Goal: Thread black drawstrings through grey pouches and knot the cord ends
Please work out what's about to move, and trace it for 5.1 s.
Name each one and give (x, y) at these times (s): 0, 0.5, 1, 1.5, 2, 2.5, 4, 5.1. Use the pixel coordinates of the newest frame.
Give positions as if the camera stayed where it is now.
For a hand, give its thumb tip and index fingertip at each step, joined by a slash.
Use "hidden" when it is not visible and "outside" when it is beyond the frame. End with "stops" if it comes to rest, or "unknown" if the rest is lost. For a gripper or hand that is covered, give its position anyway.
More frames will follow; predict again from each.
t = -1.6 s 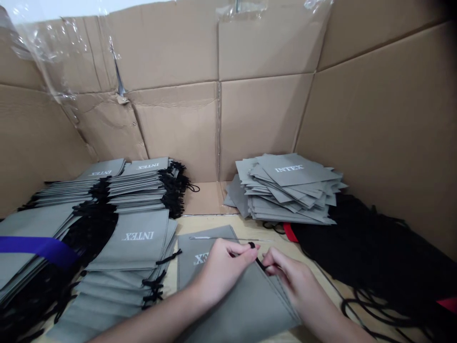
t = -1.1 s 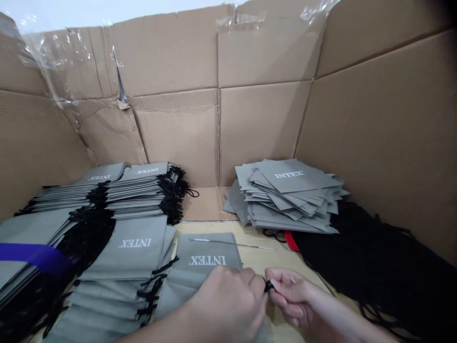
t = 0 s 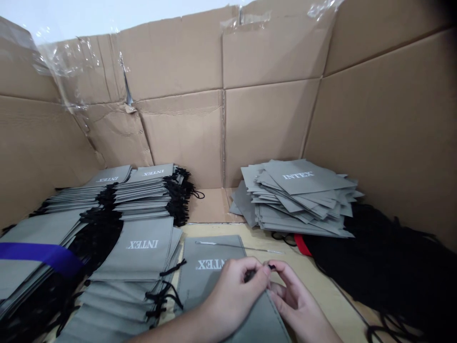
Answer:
grey pouch with black drawstring: (257, 324) (257, 325) (268, 328) (262, 332) (262, 331) (250, 340) outside outside
left hand: (270, 269)/(268, 290) (277, 273)/(278, 289) (280, 275)/(274, 281) (275, 302)/(268, 281) (276, 305)/(266, 279) (274, 318)/(267, 295) (257, 280)/(254, 283) (267, 290)/(268, 299)
right hand: (268, 290)/(264, 271) (271, 285)/(267, 276) (285, 281)/(282, 287) (280, 295)/(266, 299) (288, 305)/(269, 304) (294, 336)/(278, 333) (265, 279)/(268, 283) (271, 276)/(263, 278)

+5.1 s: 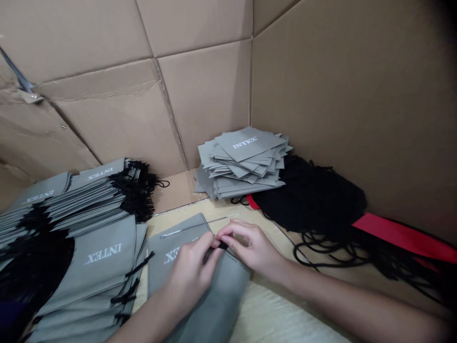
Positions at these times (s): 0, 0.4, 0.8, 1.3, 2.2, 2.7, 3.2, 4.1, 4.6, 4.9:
grey pouch with black drawstring: (220, 298) (217, 299) (219, 301) (226, 311) (218, 300) (215, 303) (212, 299) (213, 296) (210, 294) (208, 295)
left hand: (219, 250)/(220, 256) (217, 249)/(216, 254) (213, 251)/(210, 261) (224, 259)/(219, 275) (217, 252)/(219, 252) (221, 253)/(220, 253) (220, 247)/(221, 252) (220, 246)/(226, 247) (222, 247)/(224, 246) (223, 251)/(224, 258)
right hand: (222, 237)/(216, 241) (222, 240)/(217, 241) (222, 242)/(221, 249) (232, 259)/(224, 257) (228, 246)/(227, 247) (227, 246)/(230, 254) (227, 237)/(227, 248) (230, 223)/(240, 242) (230, 227)/(235, 251) (224, 236)/(239, 257)

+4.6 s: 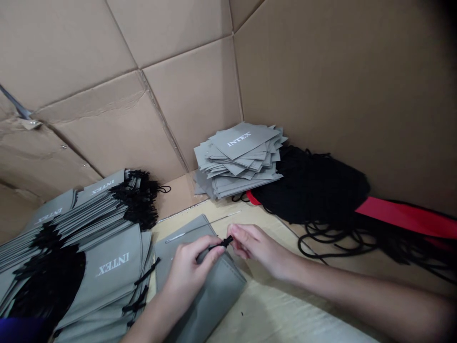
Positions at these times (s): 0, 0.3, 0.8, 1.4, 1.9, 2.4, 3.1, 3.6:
grey pouch with black drawstring: (213, 295) (211, 297) (217, 296) (211, 294) (214, 305) (213, 305) (207, 306) (197, 306)
left hand: (222, 248)/(224, 246) (223, 251)/(225, 258) (223, 253)/(216, 270) (216, 235)/(214, 250) (223, 248)/(209, 264) (226, 245)/(218, 263) (223, 244)/(218, 266) (227, 256)/(220, 283)
right hand: (228, 226)/(236, 250) (221, 236)/(239, 256) (235, 235)/(249, 249) (223, 233)/(225, 242) (221, 251)/(231, 259) (224, 242)/(236, 258) (221, 238)/(226, 262) (226, 245)/(249, 265)

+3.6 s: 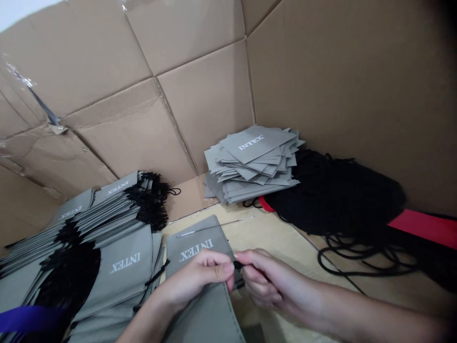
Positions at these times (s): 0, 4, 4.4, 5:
grey pouch with black drawstring: (207, 317) hidden (209, 299) (226, 328)

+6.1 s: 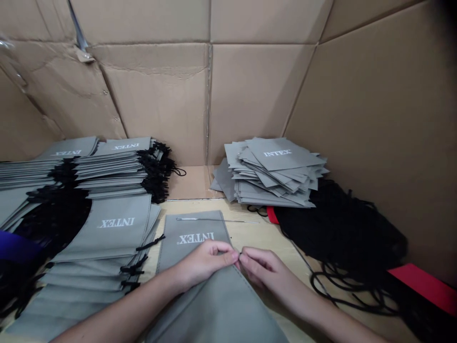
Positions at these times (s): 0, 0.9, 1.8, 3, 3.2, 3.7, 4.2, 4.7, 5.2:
grey pouch with black drawstring: (216, 310) (219, 315) (223, 314) (214, 244) (212, 237) (220, 238) (180, 250) (182, 254) (186, 264)
left hand: (241, 254)/(239, 268) (242, 263)/(234, 277) (244, 257)/(234, 271) (171, 203)/(170, 200) (165, 200)/(159, 196) (238, 261)/(242, 243) (214, 236)/(212, 235) (215, 237)/(223, 239) (230, 249)/(223, 256)
right hand: (241, 253)/(255, 276) (252, 257)/(268, 277) (256, 233)/(260, 256) (224, 296)/(215, 285) (221, 276)/(219, 290) (253, 244)/(258, 265) (254, 232)/(260, 252) (249, 236)/(250, 247) (254, 238)/(268, 257)

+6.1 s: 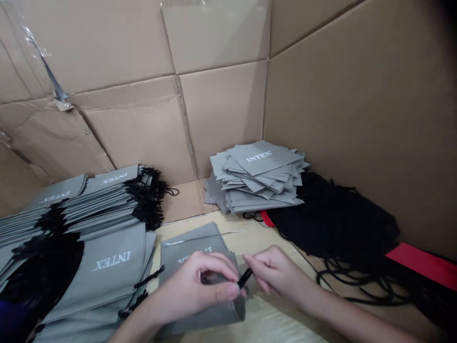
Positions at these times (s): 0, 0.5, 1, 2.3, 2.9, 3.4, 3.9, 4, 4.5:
grey pouch with black drawstring: (196, 307) (218, 309) (226, 315) (239, 315) (241, 318) (229, 338) (235, 341) (233, 335) (230, 331)
left hand: (246, 288)/(249, 300) (229, 272)/(240, 271) (236, 275)/(237, 285) (244, 269)/(242, 271) (245, 279)/(235, 266) (260, 333)/(247, 298) (257, 301)/(245, 286) (251, 288)/(242, 277) (248, 278)/(231, 275)
right hand: (240, 256)/(266, 293) (243, 265)/(266, 288) (242, 259)/(255, 283) (247, 266)/(248, 274) (250, 281)/(237, 284) (265, 342)/(254, 340) unknown

